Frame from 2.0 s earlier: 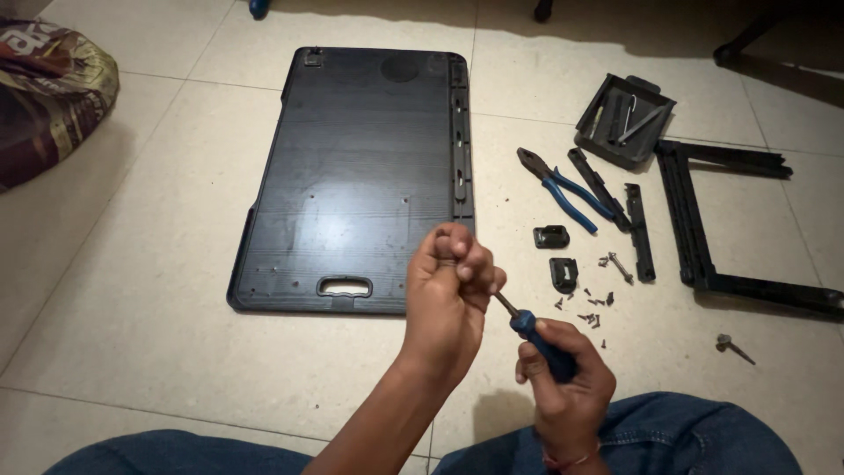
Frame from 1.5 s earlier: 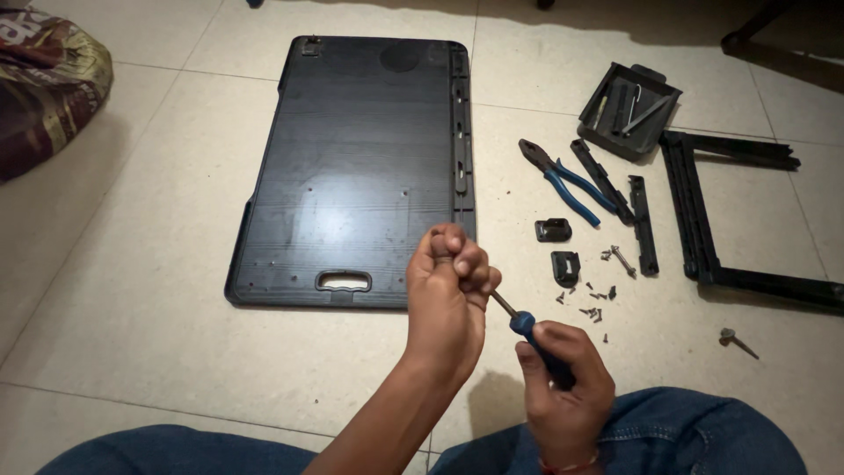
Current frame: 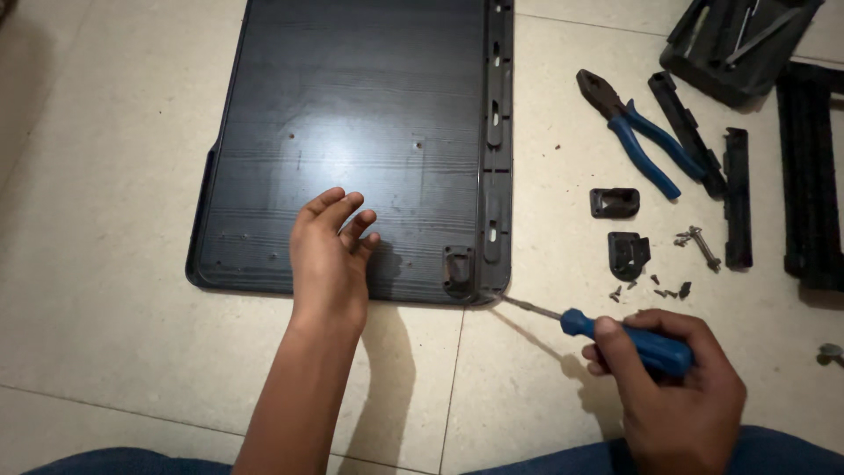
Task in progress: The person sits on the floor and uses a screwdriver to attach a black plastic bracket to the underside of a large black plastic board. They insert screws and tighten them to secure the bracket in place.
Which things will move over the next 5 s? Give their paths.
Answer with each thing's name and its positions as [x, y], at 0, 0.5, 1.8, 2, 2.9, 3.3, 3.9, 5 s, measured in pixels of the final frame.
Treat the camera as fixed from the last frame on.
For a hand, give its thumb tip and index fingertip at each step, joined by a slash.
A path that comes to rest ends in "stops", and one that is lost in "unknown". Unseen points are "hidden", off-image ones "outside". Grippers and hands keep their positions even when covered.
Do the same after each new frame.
blue-handled screwdriver: [593, 329] [581, 314] [522, 306] [492, 280] [530, 317] [522, 302] [478, 323] [493, 302]
left hand: [344, 202]/[344, 189] [344, 199]/[343, 188] [348, 201]/[346, 186] [354, 200]/[352, 186] [447, 268]/[474, 238] [444, 271]/[470, 241] [481, 285]/[496, 273] [469, 271]/[489, 256]
right hand: [606, 325]/[626, 327] [595, 325]/[637, 308] [527, 318]/[553, 293] [483, 282]/[500, 253] [528, 317]/[543, 307] [514, 302]/[535, 282] [497, 323]/[488, 318] [517, 324]/[498, 300]

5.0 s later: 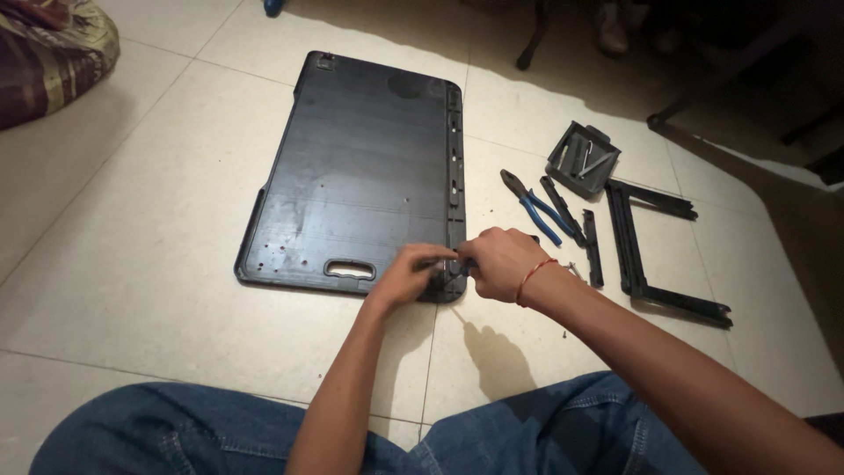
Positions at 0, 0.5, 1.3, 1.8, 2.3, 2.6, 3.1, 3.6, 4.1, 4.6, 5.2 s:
blue-handled screwdriver: [464, 265] [462, 267] [525, 267] [457, 359] [510, 286] [504, 289] [492, 291] [495, 287] [499, 286] [489, 300] [458, 319]
left hand: [442, 268]/[455, 258] [446, 278]/[456, 271] [432, 250]/[439, 259] [326, 196]/[332, 208] [426, 273]/[454, 261] [450, 279]/[476, 273] [468, 276]/[495, 244] [447, 219]/[454, 217] [478, 238]/[481, 246] [443, 225]/[480, 234] [392, 246]/[396, 277]
right hand: [478, 274]/[466, 266] [462, 254]/[480, 273] [523, 286]/[532, 261] [447, 354]/[461, 341] [521, 290]/[514, 284] [516, 295]/[504, 289] [504, 297]/[493, 292] [505, 298]/[491, 290] [511, 296]/[495, 289] [506, 304]/[485, 309] [464, 330]/[466, 318]

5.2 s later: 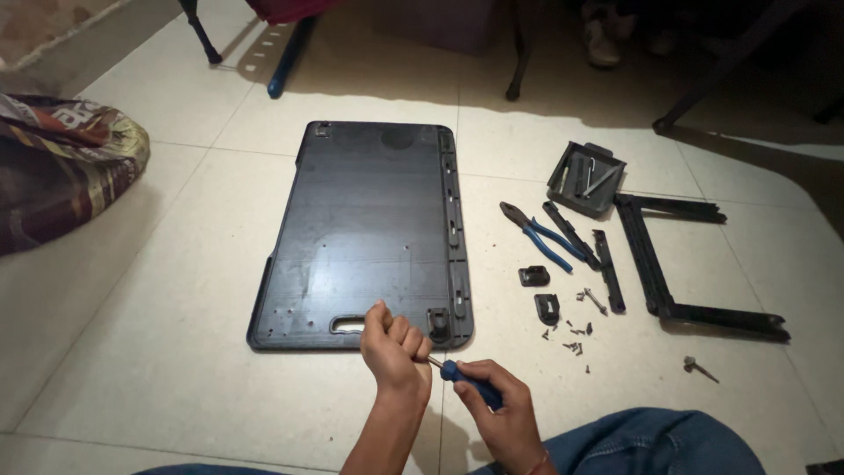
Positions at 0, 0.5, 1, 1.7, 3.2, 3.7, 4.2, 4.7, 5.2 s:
blue-handled screwdriver: [452, 372] [508, 331] [494, 316] [462, 302] hidden [486, 304] [343, 283] [368, 283] [364, 255]
left hand: [379, 304]/[386, 335] [427, 312]/[424, 292] [418, 319]/[421, 296] [440, 318]/[444, 297] [464, 322]/[466, 312] [477, 315]/[478, 318] [356, 300]/[367, 302] [372, 302]/[381, 304] [368, 272]/[379, 281]
right hand: [459, 384]/[461, 370] [507, 333]/[510, 326] [491, 320]/[491, 314] [472, 304]/[469, 306] [453, 253]/[467, 288] [531, 268]/[518, 284] [452, 322]/[439, 319] [452, 316]/[443, 297] [475, 321]/[469, 288]

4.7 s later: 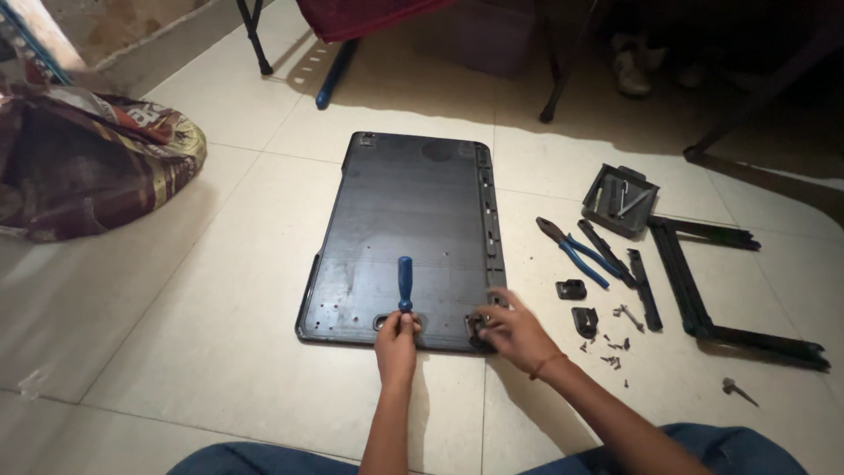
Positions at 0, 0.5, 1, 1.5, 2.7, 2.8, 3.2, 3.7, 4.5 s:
blue-handled screwdriver: [405, 296] [405, 268] [437, 263] [444, 273] [419, 262] [424, 268] [416, 282] [426, 292] [425, 297]
left hand: [409, 314]/[417, 317] [408, 285]/[418, 294] [424, 270]/[426, 270] [430, 278]/[433, 280] [413, 274]/[416, 277] [417, 277]/[421, 278] [411, 300]/[414, 301] [417, 312]/[417, 314] [420, 313]/[421, 314]
right hand: [488, 333]/[479, 313] [513, 338]/[506, 306] [506, 338]/[505, 283] [509, 335]/[509, 279] [507, 308]/[520, 270] [492, 315]/[504, 275] [479, 339]/[470, 330] [480, 331]/[474, 323] [631, 340]/[628, 330]

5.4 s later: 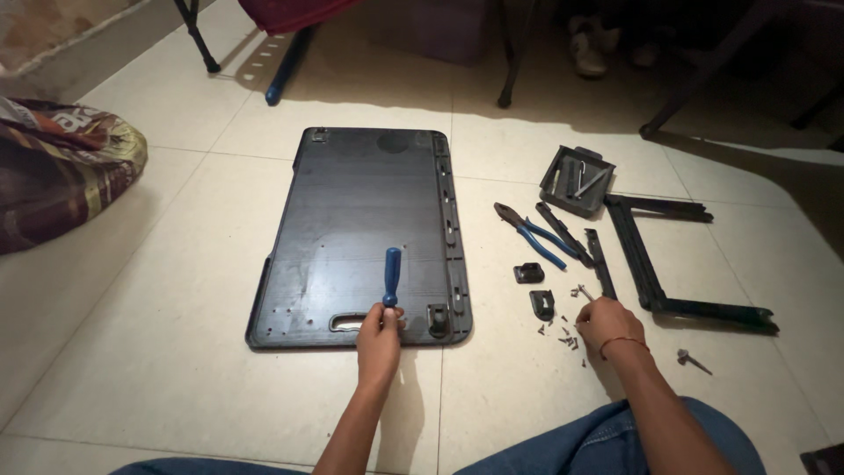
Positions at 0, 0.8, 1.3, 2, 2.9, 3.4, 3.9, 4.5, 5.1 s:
blue-handled screwdriver: [390, 292] [422, 296] [427, 300] [421, 299] [421, 299] [420, 300] [403, 294] [380, 294] [385, 295]
black plastic bracket: [438, 319] [432, 320] [429, 325] [430, 329] [432, 330] [432, 332] [441, 336] stops
small metal screw: hidden hidden hidden hidden hidden hidden hidden [547, 288] [435, 314]
left hand: [389, 310]/[401, 314] [445, 322]/[420, 325] [440, 331]/[419, 323] [442, 333]/[422, 323] [445, 335]/[425, 325] [444, 336]/[422, 327] [432, 318]/[413, 322] [406, 310]/[393, 320] [411, 314]/[398, 322]
right hand: [582, 328]/[577, 325] [493, 310]/[491, 303] [493, 308]/[491, 302] [460, 314]/[453, 290] [458, 315]/[442, 291] [462, 321]/[442, 297] [558, 293]/[560, 288] [549, 290]/[548, 288] [437, 317]/[431, 304]

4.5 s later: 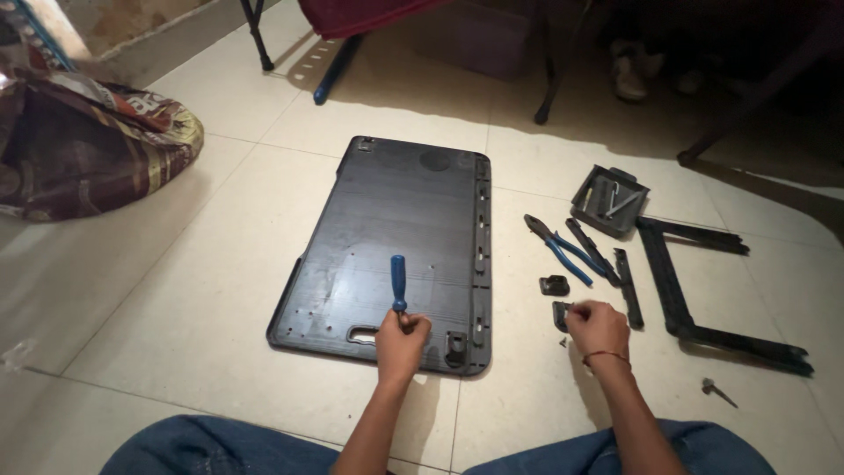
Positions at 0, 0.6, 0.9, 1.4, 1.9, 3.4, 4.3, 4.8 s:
small metal screw: [567, 310] [451, 324] hidden hidden hidden hidden hidden hidden
right hand: [569, 313]/[569, 310] [453, 327]/[448, 314] [452, 328]/[441, 319] [448, 331]/[450, 321] [456, 327]/[458, 315] [475, 345]/[471, 333] [446, 340]/[430, 329] [458, 320]/[445, 300]

